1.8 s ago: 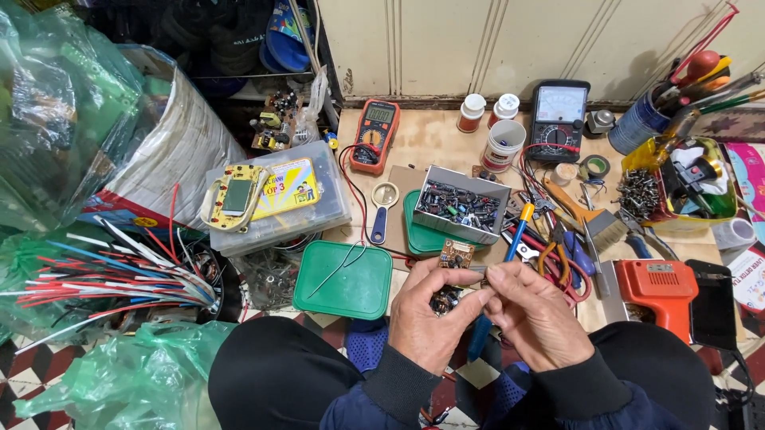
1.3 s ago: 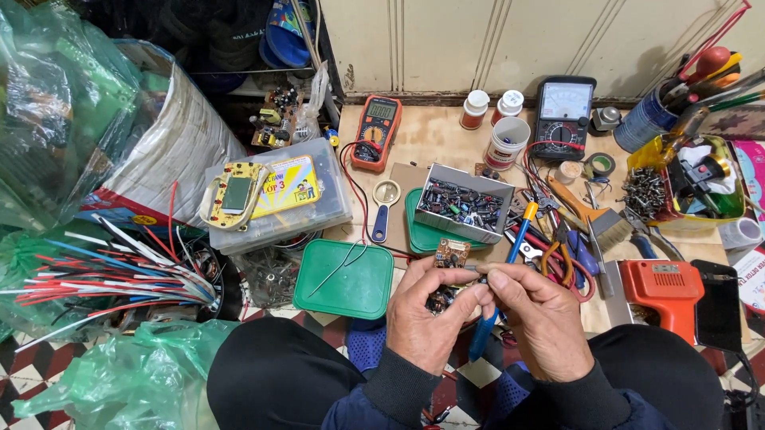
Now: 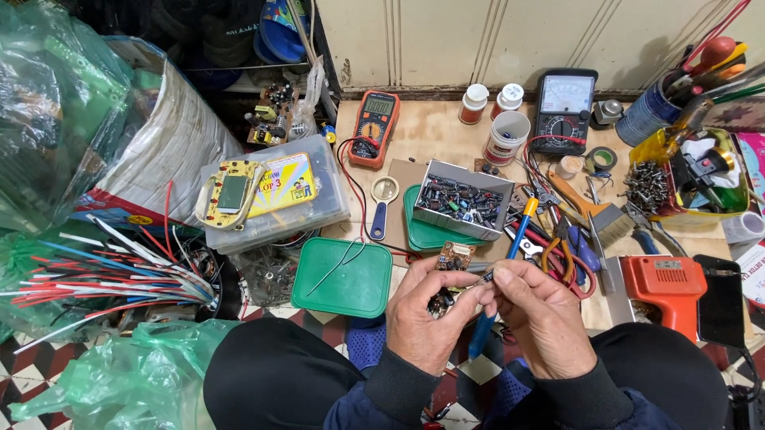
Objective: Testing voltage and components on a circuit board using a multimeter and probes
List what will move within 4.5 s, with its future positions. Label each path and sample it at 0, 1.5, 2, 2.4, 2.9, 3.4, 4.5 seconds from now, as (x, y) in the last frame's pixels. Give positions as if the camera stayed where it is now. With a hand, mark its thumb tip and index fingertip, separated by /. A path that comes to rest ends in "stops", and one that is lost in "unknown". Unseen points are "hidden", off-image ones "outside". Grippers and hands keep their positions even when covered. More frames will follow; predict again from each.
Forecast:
small circuit board with green underside: (447, 277) (448, 294) (449, 299) (451, 300) (455, 304) (459, 302) (468, 315)
left hand: (485, 296)/(474, 285) (464, 314)/(438, 260) (463, 315)/(447, 266) (464, 314)/(446, 267) (470, 312)/(448, 267) (478, 316)/(452, 268) (460, 320)/(450, 282)
right hand: (506, 276)/(492, 274) (494, 276)/(484, 265) (482, 284)/(474, 272) (484, 285)/(476, 271) (487, 287)/(479, 271) (487, 294)/(484, 277) (479, 308)/(483, 289)

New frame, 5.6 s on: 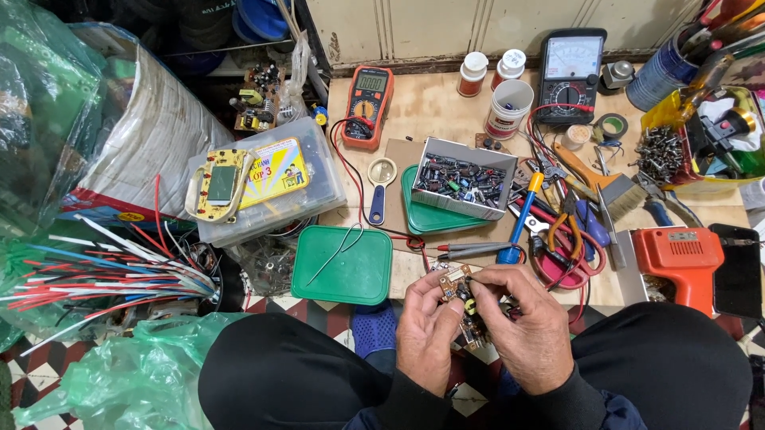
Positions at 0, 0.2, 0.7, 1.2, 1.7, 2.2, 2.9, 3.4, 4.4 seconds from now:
small circuit board with green underside: (466, 306) (465, 306) (466, 306) (465, 305) (467, 307) (472, 310) (461, 275) (450, 281) (468, 304)
left hand: (457, 310)/(446, 273) (457, 309)/(445, 273) (459, 310)/(446, 275) (464, 311)/(448, 278) (463, 315)/(450, 280) (454, 303)/(446, 274) (440, 275)/(421, 243) (439, 277)/(438, 243) (456, 286)/(465, 268)
right hand: (477, 295)/(476, 283) (477, 296)/(475, 285) (477, 295)/(477, 285) (476, 296)/(475, 284) (475, 298)/(471, 284) (482, 291)/(480, 256) (472, 311)/(480, 277) (441, 335)/(453, 296) (486, 294)/(474, 266)

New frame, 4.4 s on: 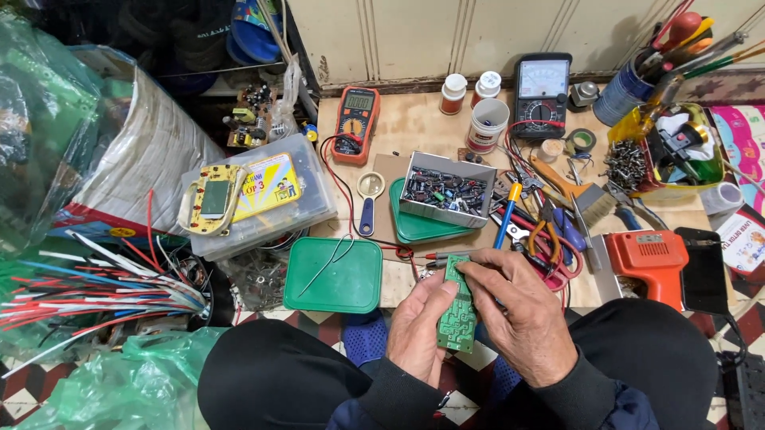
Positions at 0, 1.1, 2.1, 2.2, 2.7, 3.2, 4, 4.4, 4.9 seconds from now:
small circuit board with green underside: (458, 305) (470, 305) (468, 302) (468, 302) (469, 301) (449, 295) (408, 282) (394, 283) (435, 285)
orange soldering gun: (648, 257) (648, 257) (648, 257) (648, 257) (648, 257) (648, 257) (641, 257) (701, 269) (737, 351)
left hand: (446, 288)/(454, 271) (463, 290)/(468, 272) (461, 288)/(466, 271) (461, 288)/(466, 271) (457, 284)/(466, 274) (436, 288)/(447, 271) (398, 276)/(414, 268) (386, 277)/(400, 269) (427, 275)/(438, 271)
right hand: (474, 294)/(462, 267) (485, 292)/(479, 264) (485, 295)/(470, 269) (488, 296)/(470, 270) (496, 294)/(476, 262) (506, 288)/(497, 254) (639, 291)/(676, 278) (692, 309)/(731, 289) (688, 353)/(677, 364)

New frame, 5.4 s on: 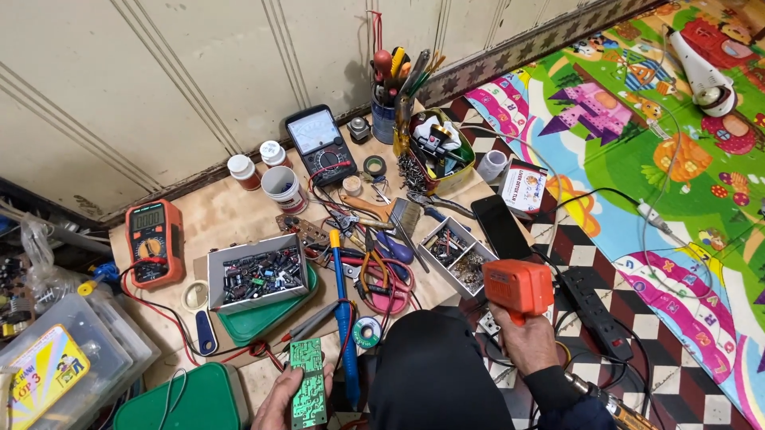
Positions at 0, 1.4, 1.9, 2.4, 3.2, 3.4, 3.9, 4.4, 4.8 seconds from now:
small circuit board with green underside: (307, 382) outside outside (375, 390) (377, 378) (352, 360) (309, 338) (300, 328) (299, 327)
orange soldering gun: (518, 288) (462, 204) (443, 223) (487, 229) (495, 262) (498, 269) (449, 344) (409, 334) (404, 330)
left hand: (291, 378)/(308, 361) outside outside (365, 390)/(367, 369) (371, 376)/(374, 355) (341, 359)/(345, 339) (295, 339)/(301, 320) (286, 331)/(289, 309) (285, 330)/(287, 310)
right hand: (495, 309)/(497, 320) (460, 243)/(457, 223) (447, 223)/(432, 193) (508, 250)/(508, 221) (481, 292)/(479, 253) (473, 300)/(475, 254) (412, 377)/(442, 315) (385, 368)/(388, 349) (381, 364)/(384, 342)

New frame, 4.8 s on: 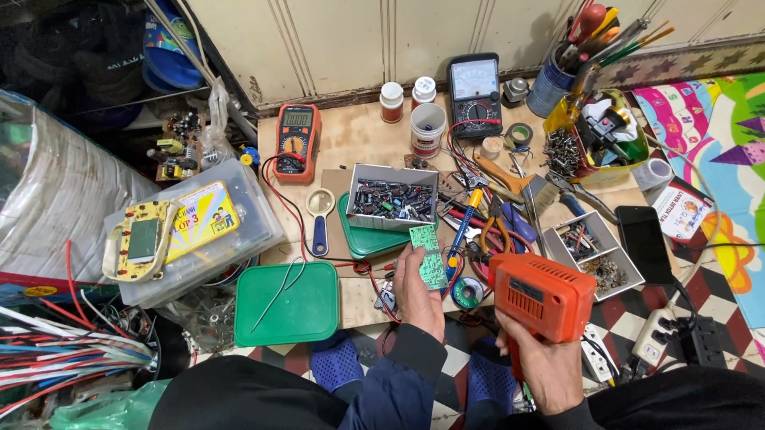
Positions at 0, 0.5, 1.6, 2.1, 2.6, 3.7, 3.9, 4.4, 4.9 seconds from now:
small circuit board with green underside: (428, 257) (429, 256) (427, 271) (411, 286) (405, 284) (408, 285) stops
orange soldering gun: (541, 297) (545, 297) (558, 296) (532, 301) (517, 304) stops
left hand: (418, 254)/(419, 238) (420, 254)/(418, 237) (417, 266)/(419, 249) (399, 281)/(404, 261) (395, 278)/(398, 259) (397, 279)/(398, 259) stops
right hand: (505, 319)/(508, 301) (506, 318)/(510, 298) (515, 315)/(521, 296) (494, 331)/(503, 312) (485, 339)/(490, 319) (484, 340)/(486, 329) (484, 339)/(488, 322) (482, 337)/(487, 317) (482, 339)/(489, 313)

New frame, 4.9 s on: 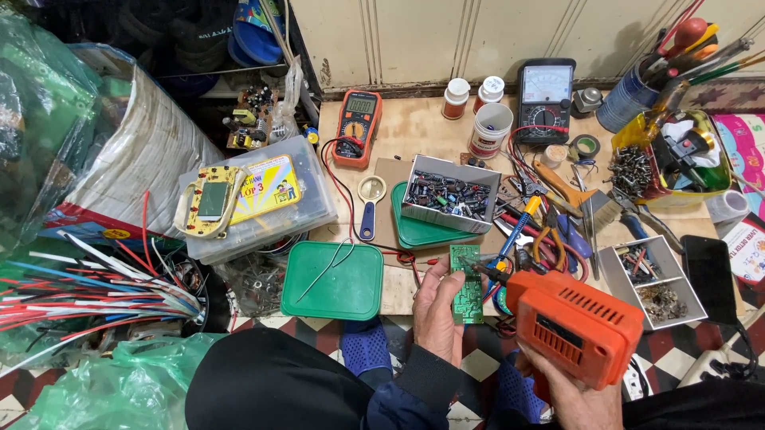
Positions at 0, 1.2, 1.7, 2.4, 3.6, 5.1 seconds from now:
small circuit board with green underside: (466, 284) (469, 286) (471, 286) (472, 286) (470, 287) (451, 259)
orange soldering gun: (575, 326) (582, 327) (580, 327) (582, 327) (642, 324) (627, 255)
left hand: (457, 280)/(454, 256) (460, 279)/(461, 256) (462, 280)/(462, 257) (463, 280)/(464, 259) (461, 280)/(461, 256) (448, 258)/(446, 221)
right hand: (532, 351)/(542, 325) (536, 350)/(544, 328) (535, 350)/(544, 329) (537, 350)/(544, 330) (587, 351)/(641, 302) (623, 216)/(625, 197)

